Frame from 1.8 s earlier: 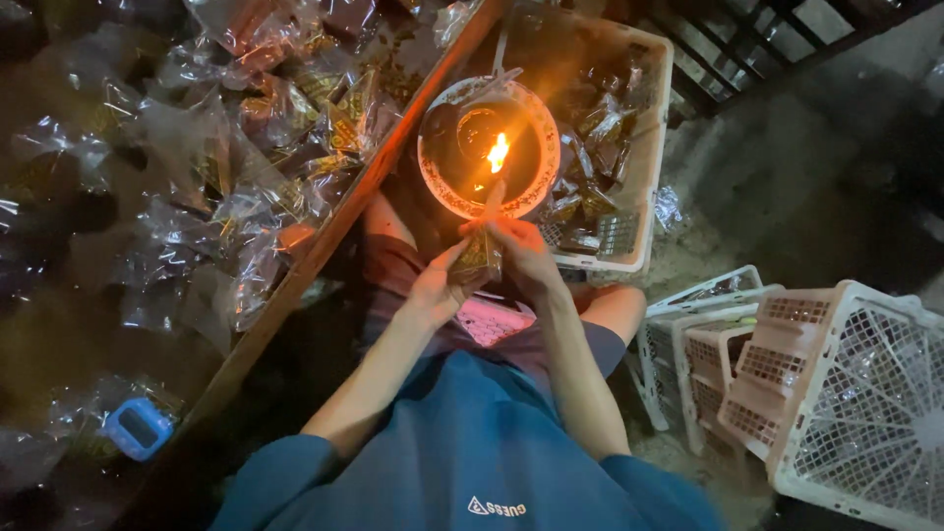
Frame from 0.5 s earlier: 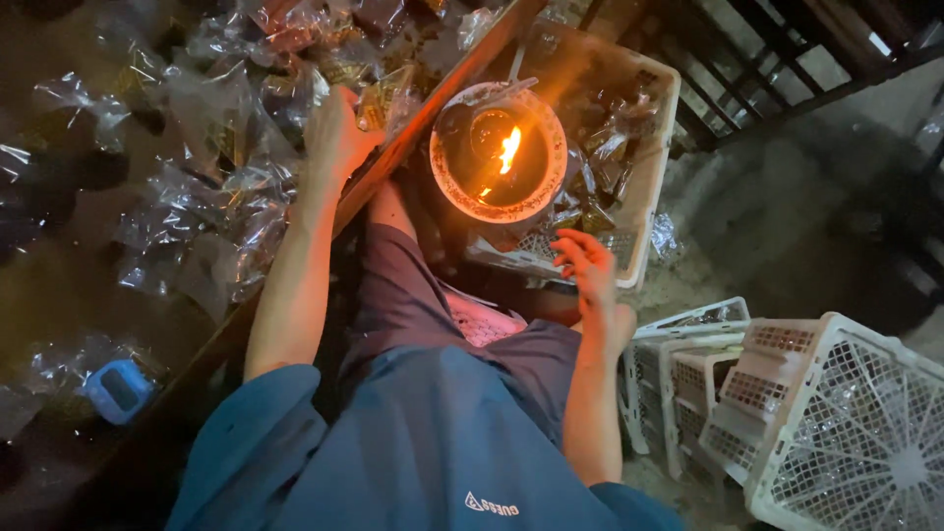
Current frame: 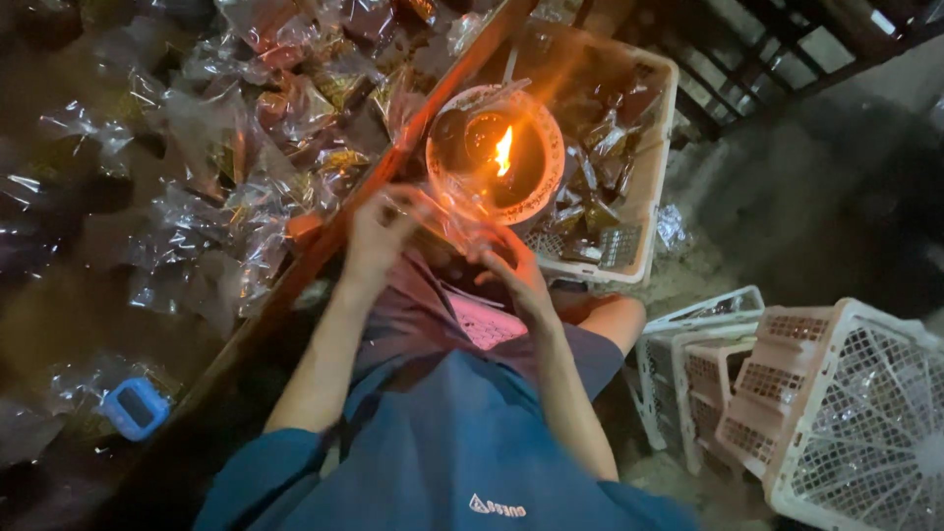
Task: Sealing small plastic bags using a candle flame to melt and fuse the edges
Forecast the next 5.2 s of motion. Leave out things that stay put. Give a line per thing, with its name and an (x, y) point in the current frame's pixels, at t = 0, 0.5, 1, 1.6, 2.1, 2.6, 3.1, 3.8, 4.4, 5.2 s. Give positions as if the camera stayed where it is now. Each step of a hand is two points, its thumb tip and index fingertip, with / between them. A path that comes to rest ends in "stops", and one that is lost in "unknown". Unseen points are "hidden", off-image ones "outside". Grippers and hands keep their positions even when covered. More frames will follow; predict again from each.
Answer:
small clear bag of brown filling with yellow label: (440, 218) (493, 229) (503, 237) (491, 276) (488, 276) (485, 231) (502, 233) hidden hidden hidden
small clear bag of brown filling with yellow label: (395, 106) (395, 106) (395, 106) (395, 106) (395, 106) (395, 106) (395, 106) (406, 97) (487, 238) (486, 292)
left hand: (416, 201)/(407, 198) (475, 230)/(472, 212) (494, 216)/(504, 192) (504, 282)/(503, 270) (493, 279)/(496, 275) (475, 216)/(480, 222) (476, 218)/(496, 229) (421, 132)/(417, 99) (493, 249)/(465, 203) (489, 302)/(490, 298)
right hand: (481, 251)/(481, 227) (520, 220)/(524, 219) (516, 228)/(519, 238) (505, 229)/(502, 241) (508, 267)/(498, 245) (509, 220)/(504, 206) (503, 201)/(498, 218) (585, 244)/(603, 218) (500, 236)/(495, 226) (521, 266)/(518, 256)

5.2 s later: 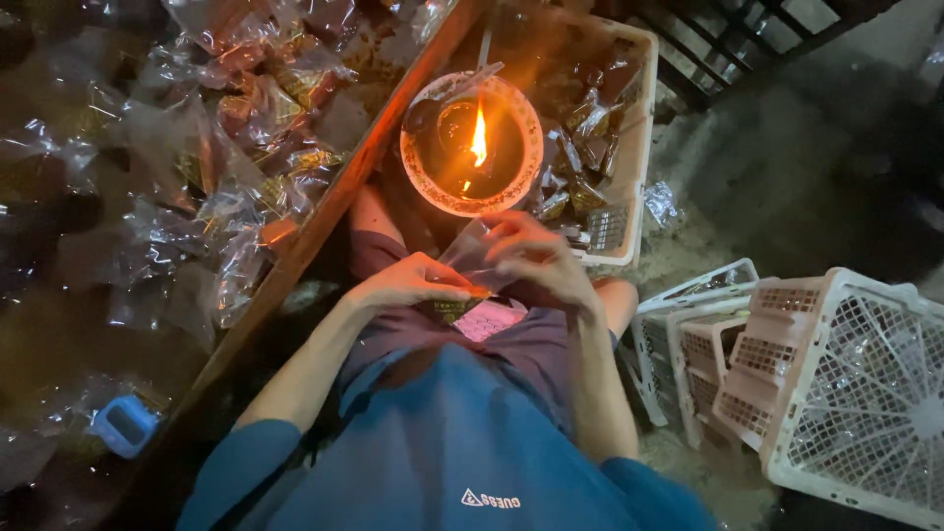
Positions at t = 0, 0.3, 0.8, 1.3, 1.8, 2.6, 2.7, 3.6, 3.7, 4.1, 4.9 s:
small clear bag of brown filling with yellow label: (460, 288) (457, 257) (464, 237) (467, 230) hidden hidden hidden hidden hidden hidden hidden
small clear bag of brown filling with yellow label: hidden hidden hidden hidden (230, 25) (467, 271) (469, 283) (462, 243) (460, 245) (477, 214) (568, 183)
left hand: (469, 297)/(470, 294) (461, 252)/(462, 242) (440, 230)/(459, 241) (455, 216)/(461, 209) (254, 50)/outside (463, 258)/(466, 271) (479, 269)/(482, 277) (452, 229)/(455, 231) (453, 230)/(460, 232) (451, 235)/(475, 246) (317, 62)/(297, 28)
right hand: (495, 259)/(492, 249) (488, 245)/(489, 250) (472, 202)/(460, 202) (461, 221)/(473, 180) (597, 220)/(600, 204) (472, 246)/(472, 250) (477, 242)/(474, 244) (490, 227)/(483, 211) (478, 225)/(474, 210) (474, 188)/(469, 182) (572, 227)/(576, 213)

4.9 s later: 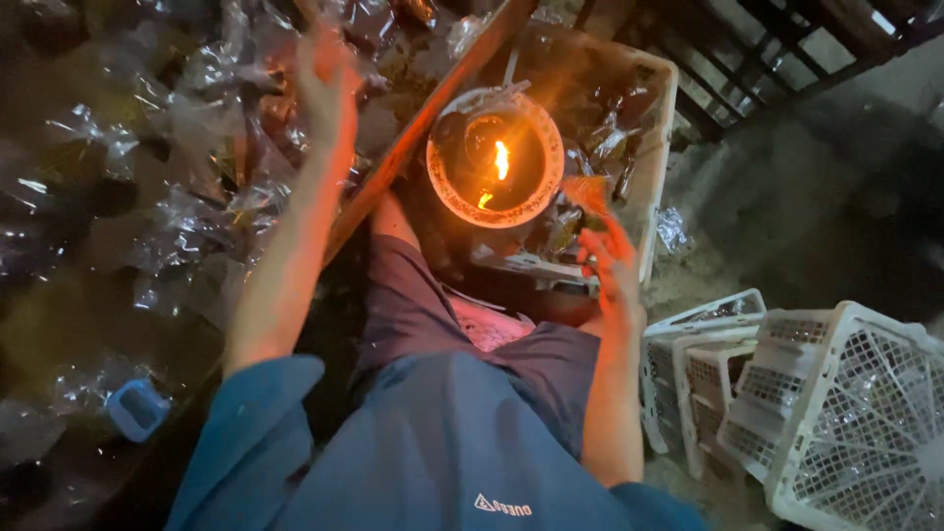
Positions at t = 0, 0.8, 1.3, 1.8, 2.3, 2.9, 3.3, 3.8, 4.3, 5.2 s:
small clear bag of brown filling with yellow label: hidden (385, 158) (472, 309) (476, 287) (474, 255) (478, 244) (594, 224) hidden hidden hidden
small clear bag of brown filling with yellow label: hidden hidden hidden hidden hidden hidden hidden (340, 59) (492, 254) (481, 279)
left hand: (348, 67)/(331, 34) (384, 158)/(362, 136) (488, 303)/(493, 299) (486, 283)/(482, 278) (467, 237)/(480, 246) (472, 234)/(475, 224) (404, 118)/(390, 84) (300, 48)/(309, 33) (484, 263)/(472, 247) (493, 282)/(490, 268)
right hand: (587, 238)/(591, 225) (514, 264)/(509, 252) (483, 253)/(484, 261) (507, 271)/(505, 270) (484, 226)/(479, 229) (488, 234)/(497, 218) (591, 230)/(603, 220) (545, 276)/(545, 263) (501, 256)/(502, 251) (504, 270)/(505, 267)

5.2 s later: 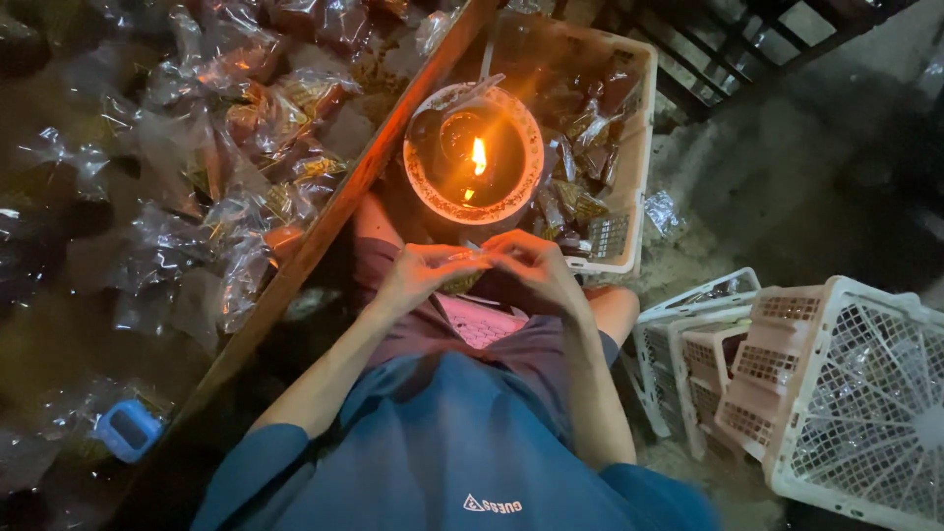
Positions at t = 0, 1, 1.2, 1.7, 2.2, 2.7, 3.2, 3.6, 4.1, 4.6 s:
small clear bag of brown filling with yellow label: (466, 271) (463, 235) (480, 242) hidden hidden hidden hidden hidden hidden hidden
small clear bag of brown filling with yellow label: (313, 91) (313, 91) (313, 91) (306, 90) (445, 220) (480, 263) (473, 280) (465, 289) (458, 251) (463, 230)
left hand: (479, 274)/(475, 259) (447, 213)/(465, 229) (477, 228)/(470, 219) (314, 101)/(312, 80) (465, 238)/(443, 185) (480, 283)/(482, 274) (477, 285)/(476, 278) (466, 285)/(466, 281) (449, 241)/(456, 244) (445, 230)/(461, 238)
right hand: (489, 260)/(490, 258) (469, 231)/(478, 209) (491, 220)/(494, 229) (566, 220)/(569, 198) (482, 244)/(477, 232) (486, 241)/(517, 253) (506, 243)/(515, 249) (489, 276)/(482, 261) (480, 232)/(473, 228) (477, 213)/(482, 216)

